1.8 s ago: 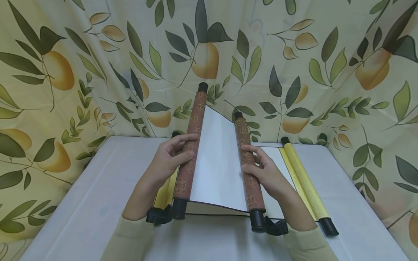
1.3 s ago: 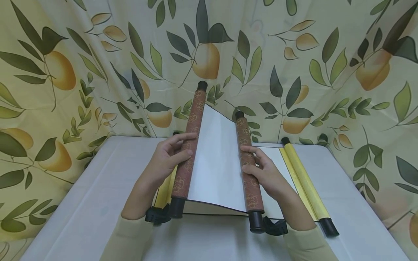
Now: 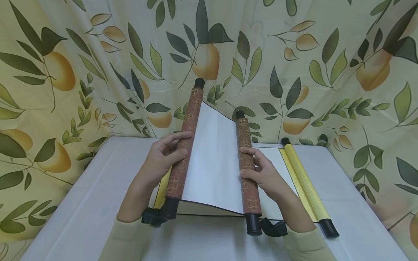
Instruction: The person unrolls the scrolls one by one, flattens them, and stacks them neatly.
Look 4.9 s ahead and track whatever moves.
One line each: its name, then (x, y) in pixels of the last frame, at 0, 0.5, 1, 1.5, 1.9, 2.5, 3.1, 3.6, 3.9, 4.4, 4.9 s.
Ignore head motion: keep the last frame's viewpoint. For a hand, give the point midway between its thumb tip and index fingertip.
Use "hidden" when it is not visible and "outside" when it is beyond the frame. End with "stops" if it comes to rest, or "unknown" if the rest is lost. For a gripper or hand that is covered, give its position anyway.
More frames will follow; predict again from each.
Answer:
red-brown scroll with white paper: (214, 159) (212, 159) (213, 159) (211, 158) (210, 157) (209, 157) (207, 156) (206, 156) (206, 156) (204, 154) (217, 158)
left hand: (197, 143) (194, 141) (192, 141) (189, 139) (186, 138) (183, 136) (180, 136) (177, 134) (176, 134) (173, 133) (184, 138)
right hand: (247, 160) (246, 161) (249, 160) (249, 159) (249, 158) (250, 158) (249, 159) (250, 159) (249, 159) (253, 158) (269, 156)

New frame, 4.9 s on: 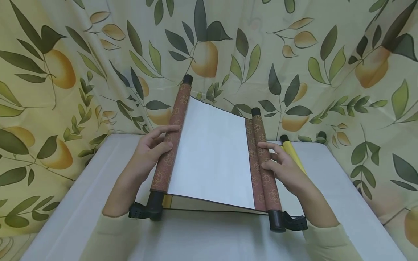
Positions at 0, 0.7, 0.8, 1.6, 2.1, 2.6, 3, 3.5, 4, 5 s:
red-brown scroll with white paper: (215, 155) (220, 162) (220, 162) (227, 165) (226, 165) (224, 165) (223, 166) (222, 166) (219, 165) (219, 169)
left hand: (183, 136) (183, 149) (183, 151) (185, 160) (182, 160) (181, 160) (178, 161) (174, 161) (170, 160) (167, 161)
right hand: (267, 154) (274, 156) (275, 155) (286, 153) (287, 152) (288, 152) (289, 153) (289, 154) (289, 152) (293, 156)

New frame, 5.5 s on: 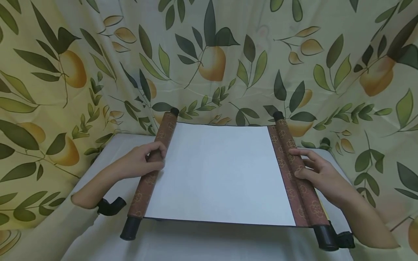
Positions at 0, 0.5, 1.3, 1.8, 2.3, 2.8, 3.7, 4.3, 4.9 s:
red-brown scroll with white paper: (225, 170) (224, 172) (224, 174) (223, 172) (222, 173) (222, 173) (219, 176) (217, 178) (218, 181)
left hand: (171, 161) (170, 159) (168, 160) (167, 162) (164, 157) (161, 158) (155, 160) (150, 160) (147, 161)
right hand: (298, 160) (301, 162) (302, 164) (301, 162) (302, 162) (305, 164) (306, 165) (306, 167) (308, 170)

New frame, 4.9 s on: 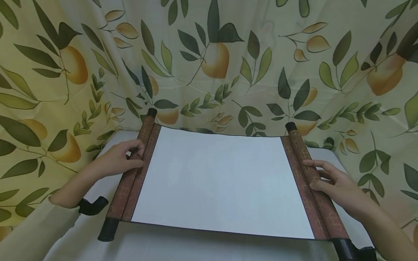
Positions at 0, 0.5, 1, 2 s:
red-brown scroll with white paper: (220, 181) (222, 188) (216, 192) (216, 175)
left hand: (149, 160) (151, 167) (151, 173) (161, 158)
right hand: (313, 170) (309, 178) (295, 184) (290, 170)

